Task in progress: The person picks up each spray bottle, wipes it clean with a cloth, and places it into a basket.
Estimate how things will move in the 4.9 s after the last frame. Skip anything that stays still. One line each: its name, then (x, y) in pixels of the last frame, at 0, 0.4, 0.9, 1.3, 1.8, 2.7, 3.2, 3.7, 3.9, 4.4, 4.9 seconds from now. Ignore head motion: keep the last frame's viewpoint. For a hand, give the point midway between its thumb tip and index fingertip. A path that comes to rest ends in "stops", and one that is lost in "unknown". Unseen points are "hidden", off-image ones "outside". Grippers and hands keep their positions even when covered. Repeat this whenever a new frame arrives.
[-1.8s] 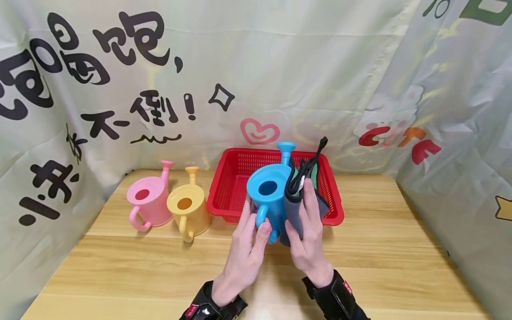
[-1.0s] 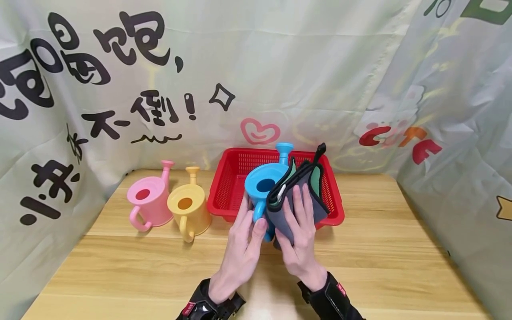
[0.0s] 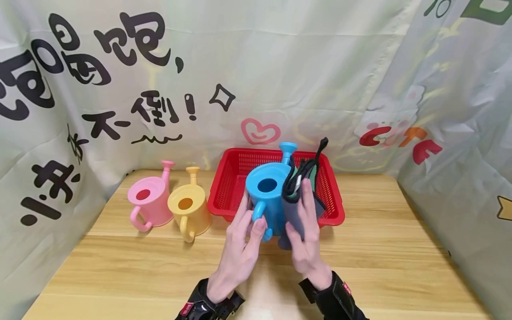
left hand: (273, 221) (273, 214) (273, 218) (273, 214) (271, 212) (268, 208) (271, 216) stops
right hand: (297, 206) (288, 215) (292, 211) (293, 212) (282, 220) (280, 221) (297, 206) (282, 220) (289, 214) (294, 210) (283, 221)

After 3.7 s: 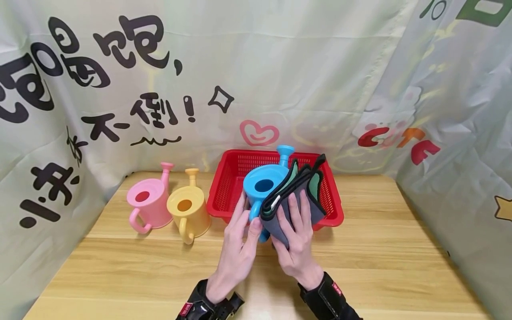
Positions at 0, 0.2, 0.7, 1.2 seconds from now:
right hand: (280, 221) (287, 215) (292, 210) (281, 222)

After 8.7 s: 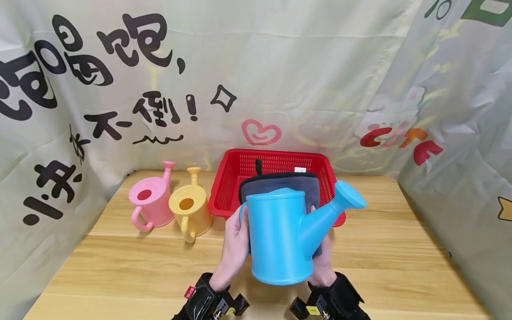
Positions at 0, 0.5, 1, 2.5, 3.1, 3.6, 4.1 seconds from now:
blue watering can: (280, 236) (275, 233) (267, 219) (257, 175) (249, 178) (249, 185) (250, 188)
folded dark gray cloth: hidden hidden (303, 215) (315, 197) (314, 197) (313, 198) hidden
left hand: (260, 210) (257, 205) (244, 199) (247, 184) (250, 191) (250, 201) (245, 205)

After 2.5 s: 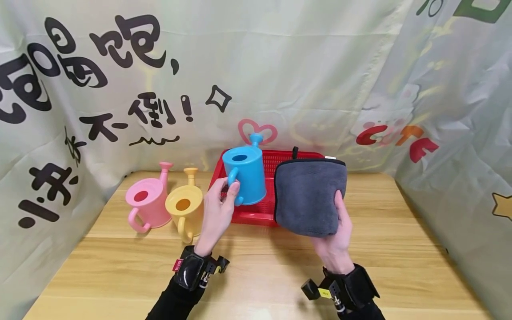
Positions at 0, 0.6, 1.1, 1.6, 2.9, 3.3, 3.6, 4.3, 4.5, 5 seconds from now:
blue watering can: (246, 175) (241, 178) (242, 184) (243, 187) stops
yellow watering can: (186, 211) (186, 211) (186, 211) (186, 211) (186, 211) (186, 211) (186, 211) (186, 205) (176, 193) (193, 175)
left hand: (242, 184) (246, 191) (246, 200) (241, 204) (189, 208) (182, 233) (184, 234) (174, 201) (164, 194) (189, 189)

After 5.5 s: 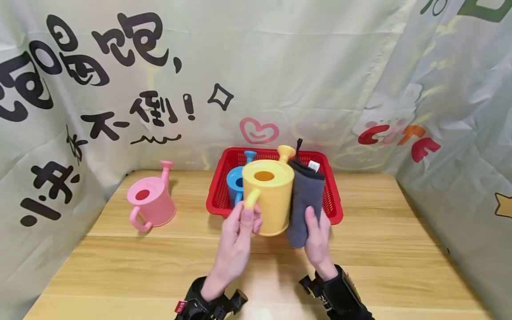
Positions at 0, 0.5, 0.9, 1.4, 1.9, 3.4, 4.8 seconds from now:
yellow watering can: (269, 196) (259, 191) (257, 192) (262, 194) (273, 201) (273, 202) (266, 200)
folded dark gray cloth: (306, 202) (290, 201) (288, 201) (292, 201) (309, 199) (309, 200) (298, 203)
left hand: (260, 213) (277, 223) (272, 226) (270, 227) (278, 236) (274, 232) (263, 223)
right hand: (313, 202) (291, 206) (281, 217) (286, 215) (309, 209) (308, 206) (295, 208)

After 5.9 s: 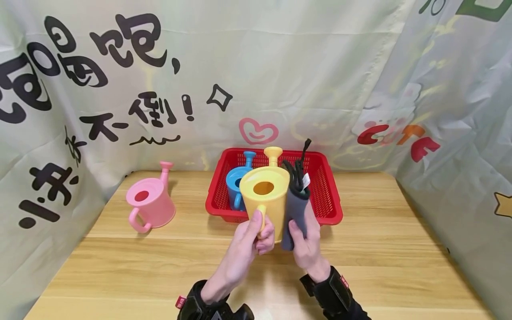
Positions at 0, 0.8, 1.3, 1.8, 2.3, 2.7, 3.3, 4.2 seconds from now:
right hand: (296, 207) (295, 206) (290, 211) (284, 217) (301, 206) (283, 220) (303, 204) (298, 206)

